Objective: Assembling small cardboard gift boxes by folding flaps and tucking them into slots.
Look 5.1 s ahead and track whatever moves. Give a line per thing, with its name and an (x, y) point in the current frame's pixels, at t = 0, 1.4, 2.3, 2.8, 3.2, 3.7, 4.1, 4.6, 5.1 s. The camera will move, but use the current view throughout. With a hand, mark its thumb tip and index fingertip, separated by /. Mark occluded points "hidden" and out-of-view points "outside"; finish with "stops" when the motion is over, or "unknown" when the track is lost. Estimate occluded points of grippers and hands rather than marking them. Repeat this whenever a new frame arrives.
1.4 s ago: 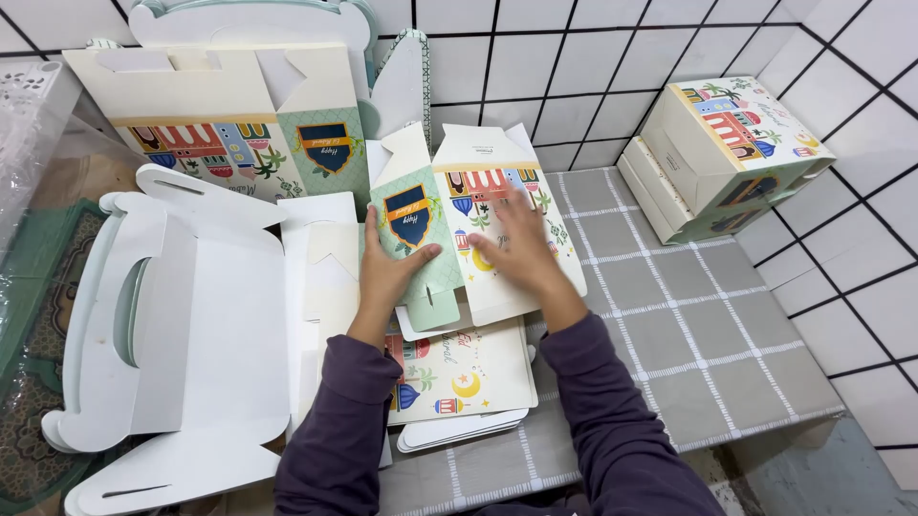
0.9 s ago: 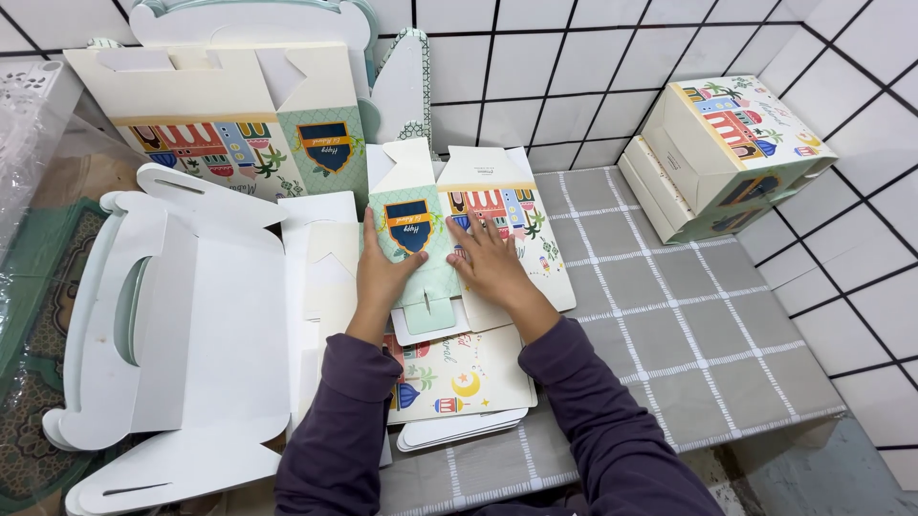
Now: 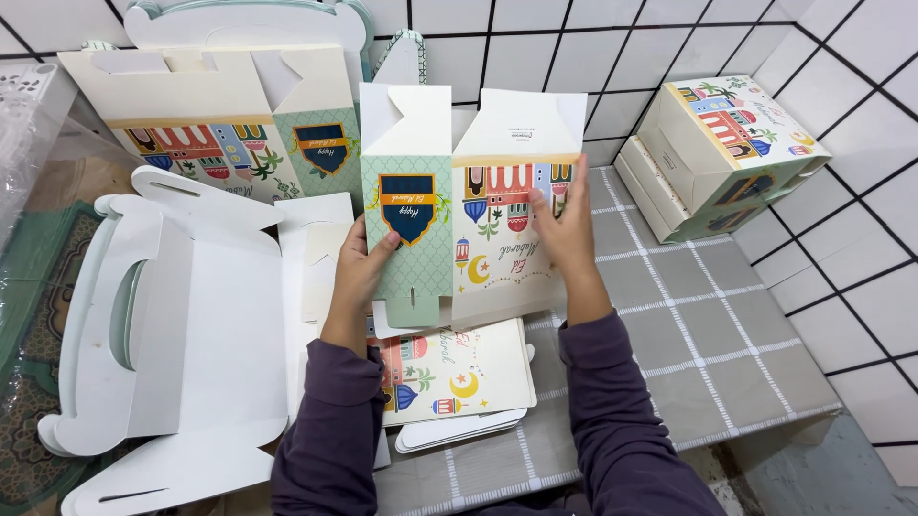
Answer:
cream and green printed gift box: (470, 209) (450, 190) (436, 229) (446, 233) (452, 238) (455, 236) (466, 229) (491, 229) (461, 187)
left hand: (397, 231)/(384, 204) (425, 300)/(333, 194) (374, 324)/(312, 199) (402, 336)/(331, 226) (419, 319)/(322, 229) (449, 313)/(317, 254) (459, 331)/(335, 249) (418, 287)/(399, 249) (416, 280)/(425, 270)
right hand: (535, 183)/(587, 153) (523, 209)/(560, 164) (533, 259)/(547, 218) (560, 246)/(572, 210) (576, 241)/(582, 216) (539, 246)/(592, 192) (585, 227)/(594, 204) (630, 218)/(624, 213) (578, 270)/(601, 190)

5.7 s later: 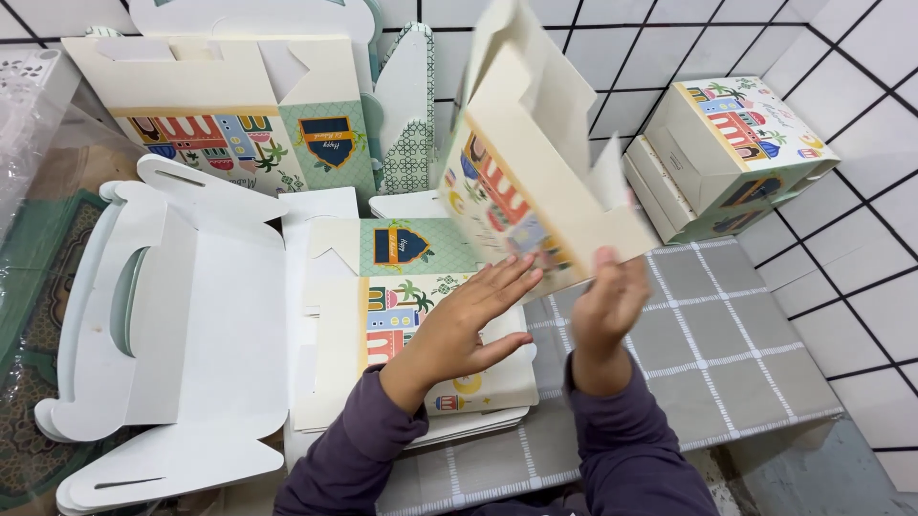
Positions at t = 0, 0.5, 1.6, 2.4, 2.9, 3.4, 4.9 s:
cream and green printed gift box: (534, 165) (593, 180) (476, 132) (471, 128) (479, 142) (482, 152) (478, 154)
left hand: (534, 335)/(542, 274) (470, 319)/(446, 243) (455, 146)/(315, 67) (444, 190)/(330, 62) (422, 190)/(370, 84) (434, 193)/(392, 100) (427, 177)/(377, 90)
right hand: (599, 256)/(614, 221) (722, 203)/(717, 184) (591, 149)/(647, 96) (541, 151)/(597, 98) (560, 163)/(574, 141) (563, 169)/(565, 158) (569, 181)/(543, 185)

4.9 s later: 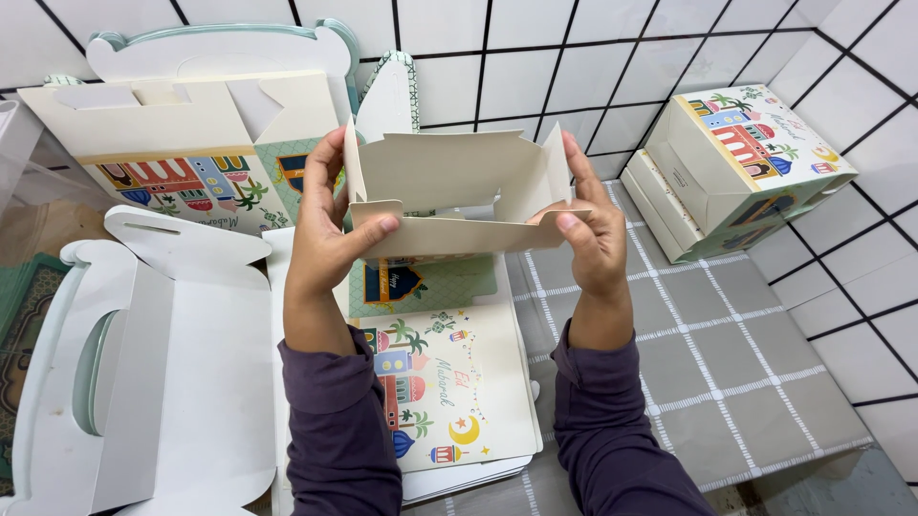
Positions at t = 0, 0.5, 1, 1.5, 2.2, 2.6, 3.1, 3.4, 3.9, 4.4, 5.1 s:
cream and green printed gift box: (459, 193) (456, 194) (453, 190) (456, 191) (459, 189) (464, 192) (467, 188) (470, 188) (481, 192) (485, 196) (501, 210)
left hand: (404, 223)/(347, 131) (404, 221)/(343, 131) (402, 219)/(340, 129) (406, 224)/(345, 128) (394, 220)/(338, 148) (386, 214)/(348, 147) (372, 207)/(352, 125) (376, 203)/(355, 114) (400, 207)/(366, 122) (417, 215)/(385, 135) (430, 230)/(379, 124)
right hand: (559, 219)/(532, 221) (520, 227)/(532, 218) (539, 214)/(539, 210) (523, 217)/(525, 200) (537, 200)/(573, 145) (513, 194)/(597, 132) (509, 199)/(592, 131) (545, 186)/(598, 127) (543, 193)/(539, 162) (524, 194)/(545, 145) (444, 238)/(462, 187)

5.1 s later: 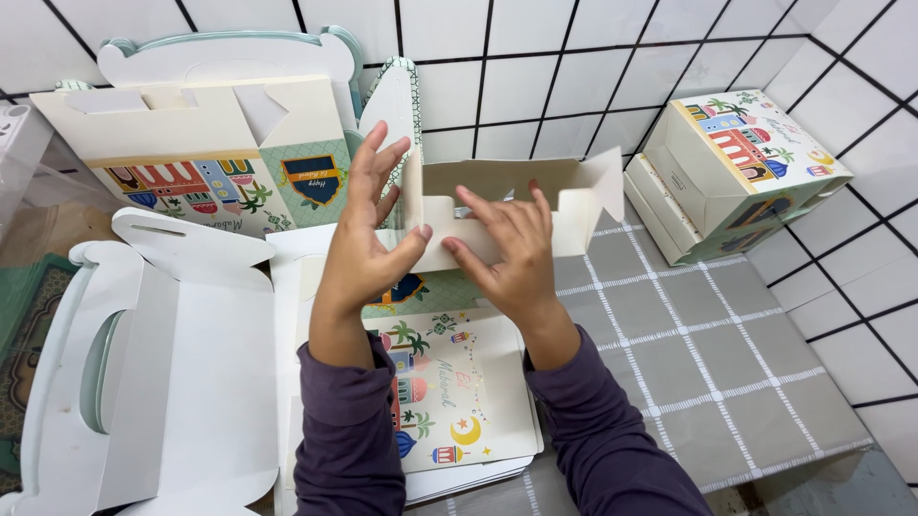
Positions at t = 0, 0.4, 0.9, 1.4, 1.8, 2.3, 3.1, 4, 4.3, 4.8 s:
cream and green printed gift box: (499, 212) (513, 204) (504, 203) (511, 201) (503, 207) (500, 210) (500, 221) (500, 214) (492, 211) (468, 198)
left hand: (429, 232)/(379, 128) (433, 227)/(423, 224) (436, 226)/(429, 231) (437, 230)/(439, 231) (445, 245)/(403, 148) (425, 234)/(397, 159) (410, 251)/(401, 171) (453, 227)/(463, 197) (452, 224)/(440, 181) (423, 213)/(395, 157)
right hand: (443, 240)/(460, 189) (460, 242)/(482, 211) (456, 252)/(475, 231) (461, 250)/(478, 228) (453, 261)/(470, 240) (454, 247)/(471, 221) (440, 243)/(446, 211) (438, 251)/(473, 175) (443, 262)/(468, 182) (562, 184)/(609, 136)

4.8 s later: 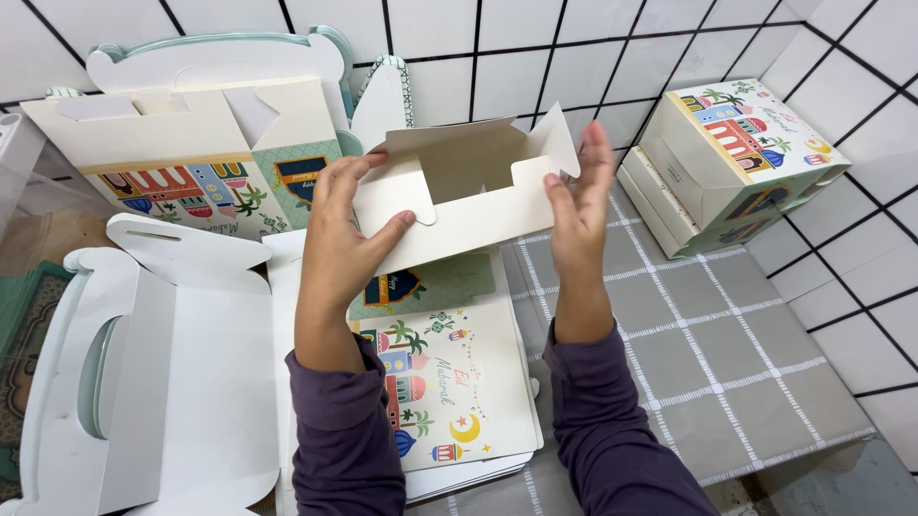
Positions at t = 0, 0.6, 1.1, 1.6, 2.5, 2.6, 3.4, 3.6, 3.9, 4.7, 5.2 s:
cream and green printed gift box: (459, 195) (444, 180) (443, 186) (426, 183) (431, 209) (433, 206) (436, 214) (437, 213) (466, 194) (442, 233) (442, 241)
left hand: (414, 211)/(384, 155) (412, 214)/(366, 134) (413, 221)/(367, 140) (408, 223)/(363, 136) (411, 224)/(333, 164) (414, 219)/(338, 172) (408, 204)/(336, 157) (398, 196)/(328, 149) (434, 274)/(359, 134) (409, 289)/(388, 214) (414, 299)/(397, 235)
right hand: (554, 178)/(601, 129) (526, 182)/(520, 165) (505, 192)/(529, 148) (503, 196)/(491, 155) (489, 201)/(521, 147) (494, 198)/(531, 154) (491, 201)/(513, 166) (494, 199)/(517, 169) (546, 183)/(569, 158) (490, 288)/(503, 217) (487, 294)/(493, 223)

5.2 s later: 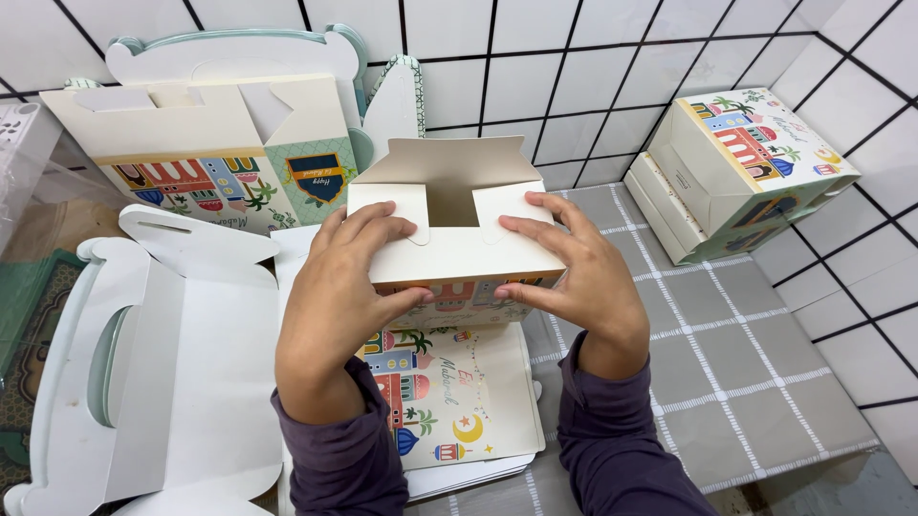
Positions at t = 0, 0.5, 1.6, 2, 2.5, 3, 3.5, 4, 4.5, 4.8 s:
left hand: (424, 297)/(409, 232) (460, 307)/(443, 245) (480, 309)/(450, 260) (479, 308)/(448, 262) (445, 314)/(407, 251) (456, 311)/(414, 244) (455, 328)/(386, 182) (469, 307)/(429, 236) (469, 296)/(431, 211) (431, 292)/(334, 161)
right hand: (497, 294)/(505, 224) (498, 308)/(498, 233) (495, 311)/(504, 247) (492, 311)/(501, 258) (502, 308)/(511, 218) (500, 304)/(494, 255) (505, 299)/(520, 202) (502, 312)/(500, 231) (502, 316)/(508, 215) (506, 309)/(540, 176)

